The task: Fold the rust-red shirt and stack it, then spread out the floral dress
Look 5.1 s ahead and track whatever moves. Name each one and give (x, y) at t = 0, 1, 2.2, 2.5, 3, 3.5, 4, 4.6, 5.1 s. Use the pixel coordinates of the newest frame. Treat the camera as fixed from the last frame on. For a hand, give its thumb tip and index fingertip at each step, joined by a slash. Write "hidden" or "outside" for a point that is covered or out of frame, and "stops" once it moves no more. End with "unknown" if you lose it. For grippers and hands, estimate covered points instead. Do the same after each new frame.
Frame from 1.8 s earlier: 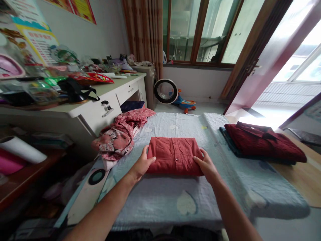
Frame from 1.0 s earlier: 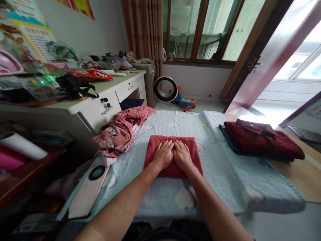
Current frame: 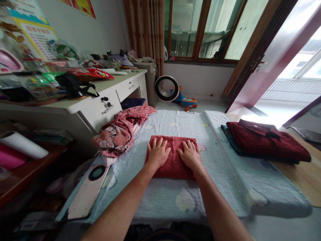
rust-red button-up shirt: (174, 157) (174, 157) (176, 148) (178, 128) (177, 153) (176, 162) stops
left hand: (170, 148)/(168, 141) (169, 146)/(164, 138) (161, 139)/(160, 136) (160, 129)/(157, 120) (152, 159)/(155, 152) (145, 172)/(160, 163) (164, 170)/(164, 165) (195, 180)/(197, 177) (190, 169)/(195, 167)
right hand: (178, 149)/(182, 141) (181, 148)/(186, 141) (196, 144)/(197, 140) (199, 131)/(201, 125) (201, 158)/(202, 149) (205, 166)/(200, 161) (193, 175)/(188, 170) (204, 174)/(204, 168) (203, 172)/(205, 172)

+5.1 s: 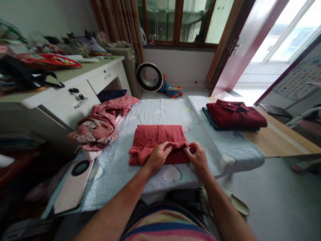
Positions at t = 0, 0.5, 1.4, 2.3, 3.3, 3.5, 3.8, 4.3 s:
left hand: (173, 147)/(178, 145) (176, 158)/(180, 155) (170, 163)/(180, 156) (167, 167)/(173, 156) (136, 147)/(131, 140) (137, 150)/(133, 138) (137, 154)/(139, 143) (131, 153)/(137, 148)
right hand: (186, 149)/(187, 148) (192, 151)/(188, 147) (191, 146)/(190, 145) (178, 148)/(179, 140) (145, 155)/(144, 145) stops

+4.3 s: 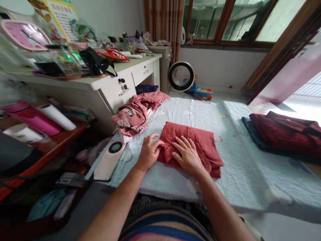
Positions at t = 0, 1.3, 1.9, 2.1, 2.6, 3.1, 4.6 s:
left hand: (158, 147)/(164, 144) (164, 151)/(167, 150) (159, 153)/(164, 154) (157, 151)/(161, 154) (156, 149)/(159, 151) (178, 136)/(182, 129) (169, 140)/(166, 133)
right hand: (172, 153)/(171, 143) (173, 158)/(170, 147) (172, 157)/(170, 148) (172, 157)/(170, 148) (173, 157)/(170, 148) (187, 139)/(184, 130) (209, 147)/(214, 143)

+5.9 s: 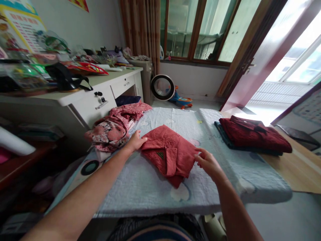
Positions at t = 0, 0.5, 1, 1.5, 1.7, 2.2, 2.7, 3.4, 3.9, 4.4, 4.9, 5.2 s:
rust-red button-up shirt: (169, 153) (170, 153) (173, 156) (171, 157) (168, 158) (168, 158) (168, 158) (170, 160) stops
left hand: (147, 139)/(142, 132) (149, 158)/(150, 153) (160, 158)/(157, 149) (162, 140)/(163, 133) (160, 138)/(160, 134) (146, 159)/(148, 147) (147, 155)/(146, 149) (148, 141)/(144, 137) (150, 154)/(142, 140) (186, 163)/(187, 152) (186, 152)/(187, 148) (185, 142)/(187, 141)
right hand: (193, 155)/(192, 151) (180, 137)/(181, 137) (181, 138)/(182, 142) (191, 156)/(190, 156) (189, 162)/(189, 162) (188, 139)/(189, 138) (182, 141)/(185, 143) (192, 156)/(192, 157) (193, 150)/(192, 151) (190, 142)/(189, 143) (188, 142)/(187, 143) (187, 143)/(186, 143)

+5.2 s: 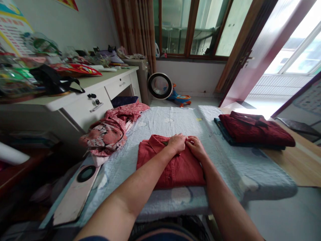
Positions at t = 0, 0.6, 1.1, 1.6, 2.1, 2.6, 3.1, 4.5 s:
left hand: (184, 141)/(186, 140) (183, 140)/(183, 139) (186, 156)/(184, 146) (182, 155)/(182, 144) (181, 156)/(182, 146) (169, 152)/(168, 143) (166, 138)/(165, 138) (175, 142)/(176, 139)
right hand: (187, 142)/(186, 142) (188, 142)/(188, 143) (192, 143)/(187, 142) (184, 152)/(181, 143) (184, 152)/(186, 141) (175, 148)/(175, 140) (173, 150)/(174, 142) (175, 149)/(176, 143)

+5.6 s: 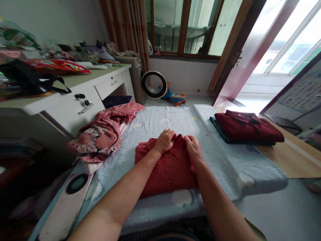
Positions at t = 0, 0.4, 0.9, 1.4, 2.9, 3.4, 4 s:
left hand: (173, 140)/(176, 139) (174, 139)/(174, 137) (171, 140)/(173, 139) (168, 143)/(169, 144) (162, 141)/(161, 140) (167, 150)/(167, 143) (148, 144)/(149, 138)
right hand: (186, 137)/(182, 139) (184, 139)/(183, 140) (182, 145)/(179, 141) (181, 148)/(174, 144) (182, 141)/(184, 135) (174, 146)/(172, 141) (173, 147)/(174, 139)

